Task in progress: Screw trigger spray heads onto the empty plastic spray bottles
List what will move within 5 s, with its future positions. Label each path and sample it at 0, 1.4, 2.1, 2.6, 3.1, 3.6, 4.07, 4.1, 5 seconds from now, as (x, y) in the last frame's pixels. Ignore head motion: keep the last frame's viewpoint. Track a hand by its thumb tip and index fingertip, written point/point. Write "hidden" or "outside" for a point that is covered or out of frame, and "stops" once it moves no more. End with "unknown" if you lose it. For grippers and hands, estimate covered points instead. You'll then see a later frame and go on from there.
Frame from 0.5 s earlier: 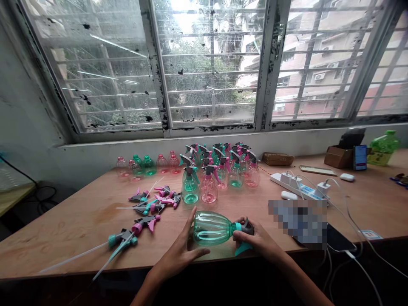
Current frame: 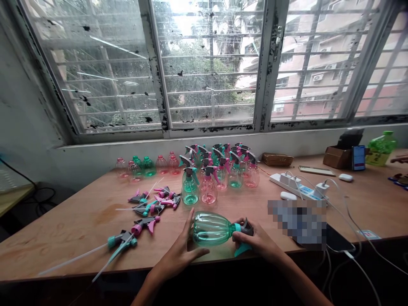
left hand: (207, 248)/(192, 208) (205, 233)/(204, 220) (201, 236)/(202, 214) (208, 252)/(196, 210) (208, 250)/(196, 209) (209, 254)/(199, 211) stops
right hand: (233, 234)/(234, 230) (232, 236)/(232, 228) (234, 243)/(235, 233) (235, 237)/(237, 234) stops

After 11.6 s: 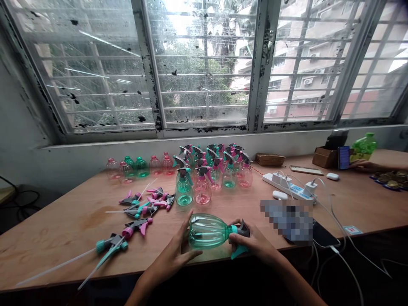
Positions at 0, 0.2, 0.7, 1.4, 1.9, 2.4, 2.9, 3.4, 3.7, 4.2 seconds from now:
left hand: (201, 251)/(190, 209) (200, 249)/(190, 212) (201, 252)/(189, 210) (201, 252)/(192, 212) (201, 246)/(198, 219) (201, 254)/(192, 213) (202, 254)/(193, 213) (200, 250)/(191, 211) stops

